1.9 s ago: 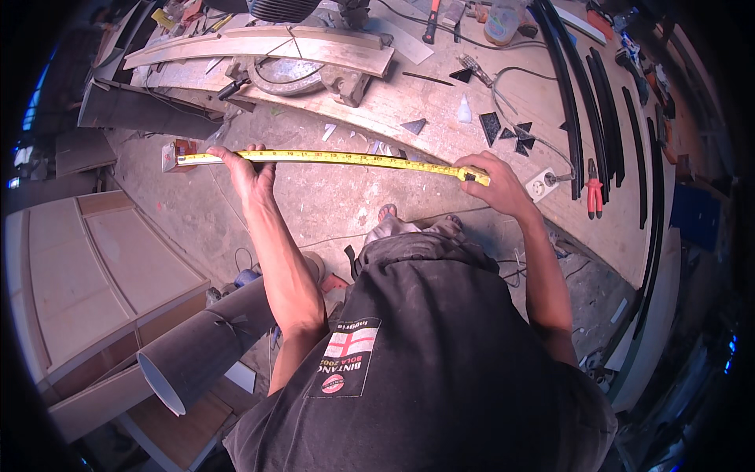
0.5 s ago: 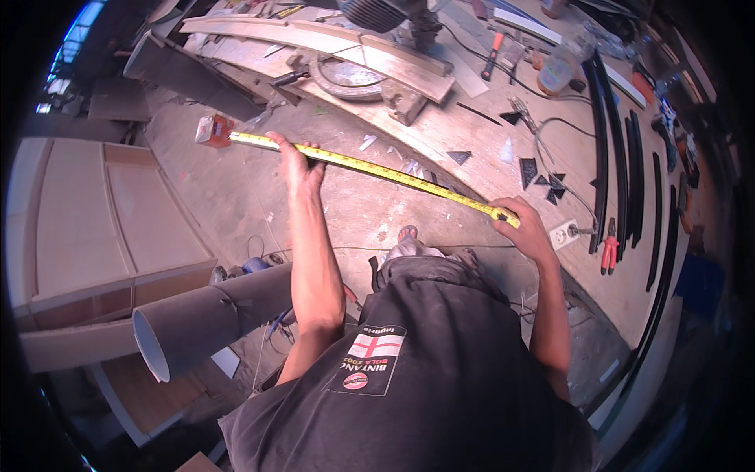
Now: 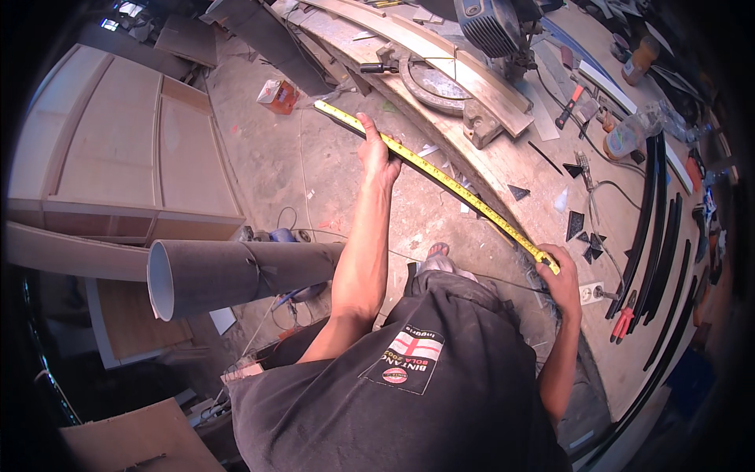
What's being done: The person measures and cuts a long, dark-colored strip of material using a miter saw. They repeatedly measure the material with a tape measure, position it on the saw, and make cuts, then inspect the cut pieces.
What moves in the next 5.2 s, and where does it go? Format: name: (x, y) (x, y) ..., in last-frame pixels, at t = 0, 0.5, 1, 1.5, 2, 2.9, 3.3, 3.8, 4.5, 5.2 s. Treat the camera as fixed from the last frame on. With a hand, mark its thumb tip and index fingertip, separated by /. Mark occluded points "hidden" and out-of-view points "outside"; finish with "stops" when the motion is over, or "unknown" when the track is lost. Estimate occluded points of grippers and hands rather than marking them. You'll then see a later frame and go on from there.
yellow tape measure: (546, 260) (546, 259) (546, 259) (544, 261) (544, 260) (539, 262) (541, 259) (544, 262) (509, 212) (552, 183)
long black strip with mitered ends: (403, 162) (405, 161) (405, 161) (405, 159) (400, 164) (397, 166) (398, 164) (405, 160) (322, 167) (303, 112)
left hand: (357, 113)/(381, 134) (359, 114)/(382, 134) (359, 113)/(383, 133) (357, 112)/(382, 132) (342, 111)/(364, 128) (342, 113)/(366, 133) (343, 110)/(367, 130) (361, 118)/(382, 132) (299, 157)/(323, 154) (295, 101)/(315, 100)
right hand: (539, 269)/(541, 250) (539, 268)/(542, 251) (539, 268)/(541, 251) (536, 269)/(538, 250) (535, 265)/(538, 247) (533, 269)/(535, 250) (533, 265)/(536, 246) (533, 269)/(534, 251) (511, 218)/(521, 201) (552, 188)/(571, 181)

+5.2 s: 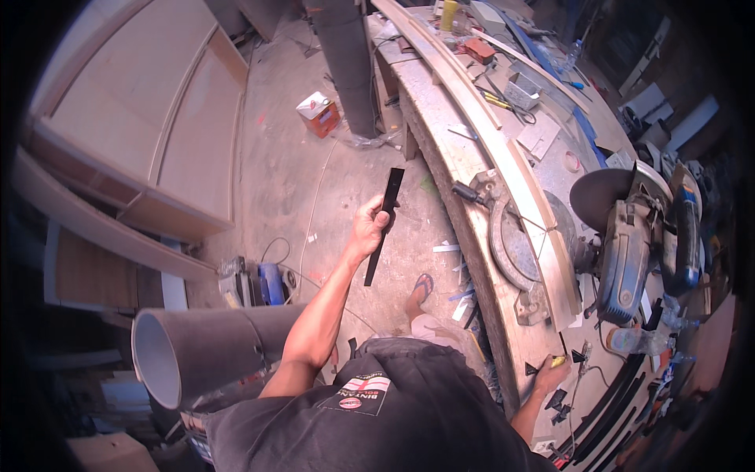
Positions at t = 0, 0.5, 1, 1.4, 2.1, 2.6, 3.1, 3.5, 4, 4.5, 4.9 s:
long black strip with mitered ends: (383, 224) (420, 157) (428, 139) (419, 146) (445, 229) (461, 173) (448, 178) (454, 187) (484, 167) (505, 168) (508, 175)
left hand: (386, 215)/(398, 207) (425, 167)/(418, 162) (432, 155)/(439, 141) (420, 166)/(435, 153) (403, 178)/(416, 166) (430, 205)/(444, 204) (453, 157)/(454, 164) (460, 142)/(461, 150) (467, 111)/(467, 116) (475, 117)/(466, 118) (480, 119)/(471, 119)
right hand: (552, 357)/(569, 355) (548, 360)/(569, 368) (500, 359)/(493, 364) (429, 185)/(439, 190) (477, 291)/(468, 283) (453, 164)/(470, 172) (432, 202)/(462, 204) (436, 216)/(460, 217) (485, 194)/(505, 186) (514, 207)/(533, 217) (520, 221)/(527, 237)

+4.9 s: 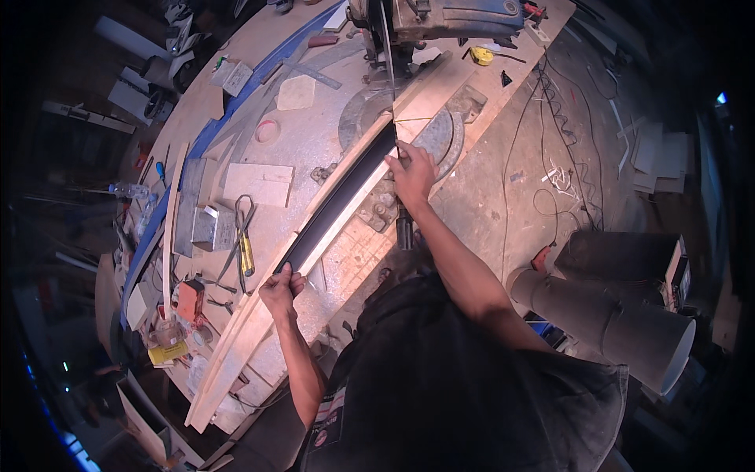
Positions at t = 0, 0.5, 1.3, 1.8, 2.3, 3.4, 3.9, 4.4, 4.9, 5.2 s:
long black strip with mitered ends: (339, 198) (343, 198) (330, 206) (329, 206) (329, 210) (331, 218) (334, 202) (328, 205) (328, 220) (329, 219)
miter saw head with blue handle: (431, 18) (431, 18) (406, 25) (410, 28) (406, 34) (421, 63) (412, 75) (411, 82) (422, 72) (420, 70)
left hand: (286, 264)/(290, 274) (286, 261)/(291, 281) (381, 173)/(376, 144) (382, 171)/(376, 144) (382, 171)/(376, 144) (386, 170)/(380, 143) (381, 170)/(376, 144) (382, 169)/(377, 142) (386, 169)/(379, 143) (388, 168)/(381, 142)
right hand: (386, 160)/(398, 144) (402, 153)/(415, 137) outside outside outside (487, 120)/(472, 76) (473, 120)/(461, 91) (475, 121)/(462, 90) (480, 118)/(468, 77) (481, 113)/(473, 84)

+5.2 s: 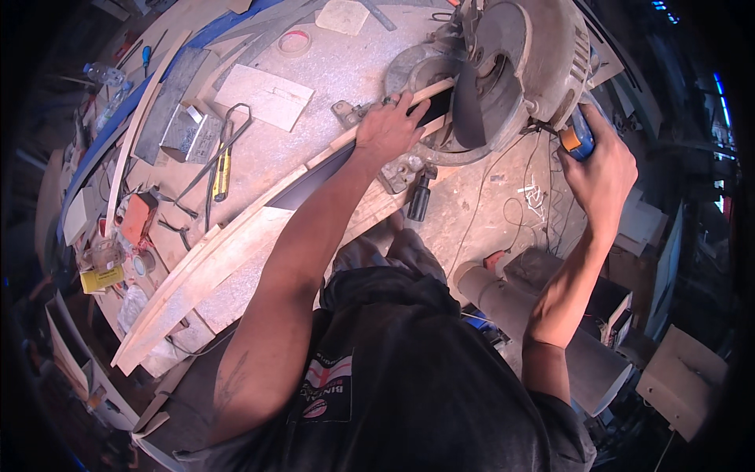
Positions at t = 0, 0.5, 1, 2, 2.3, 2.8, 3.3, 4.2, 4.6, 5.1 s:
long black strip with mitered ends: (336, 160) (345, 158) (360, 150) (353, 155) (340, 162) stops
left hand: (421, 131)/(424, 102) (427, 131)/(429, 100) (429, 125)/(432, 98) (422, 128)/(442, 106) (421, 129)/(426, 100) stops
right hand: (573, 140)/(581, 115) (579, 143)/(591, 102) (584, 136)/(598, 98) (576, 142)/(592, 101) (569, 139)/(581, 107) (568, 136)/(577, 113) (566, 145)/(578, 109) stops

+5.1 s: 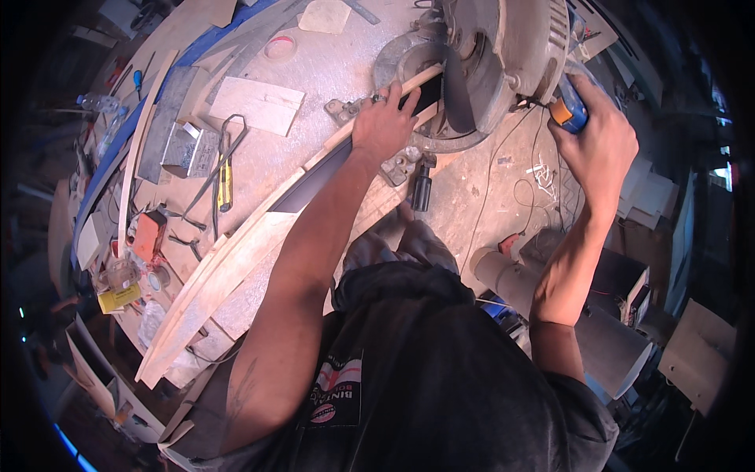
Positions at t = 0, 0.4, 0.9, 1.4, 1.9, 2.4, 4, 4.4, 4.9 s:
right hand: (560, 118)/(568, 75) (554, 119)/(562, 95) (551, 131)/(564, 91) (556, 129)/(566, 91) (559, 126)/(566, 93) (557, 140)/(571, 96) (557, 142)/(571, 100) stops

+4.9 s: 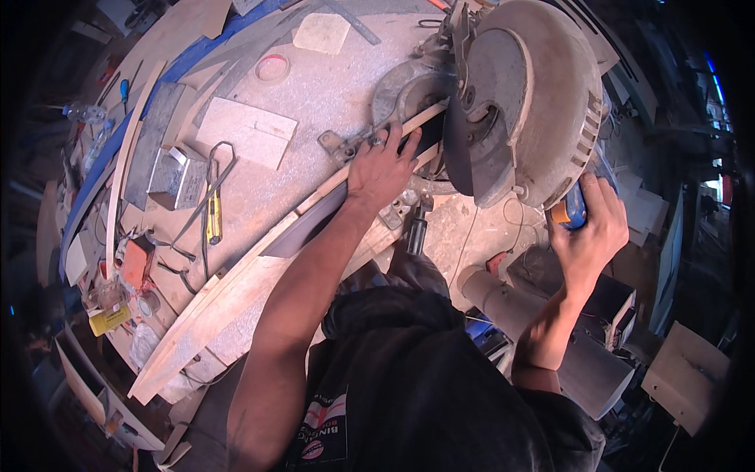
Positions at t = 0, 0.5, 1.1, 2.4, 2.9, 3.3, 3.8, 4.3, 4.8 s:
miter saw head with blue handle: (530, 106) (526, 103) (540, 87) (525, 97) (521, 98) (520, 101) (519, 102) (515, 102) (512, 108)
right hand: (557, 206)/(579, 168) (558, 200)/(578, 165) (594, 159)/(605, 111) (563, 194)/(575, 172) (558, 195)/(569, 178) (555, 193)/(567, 177) (553, 194)/(566, 179) (551, 198)/(563, 178) (542, 200)/(553, 185)

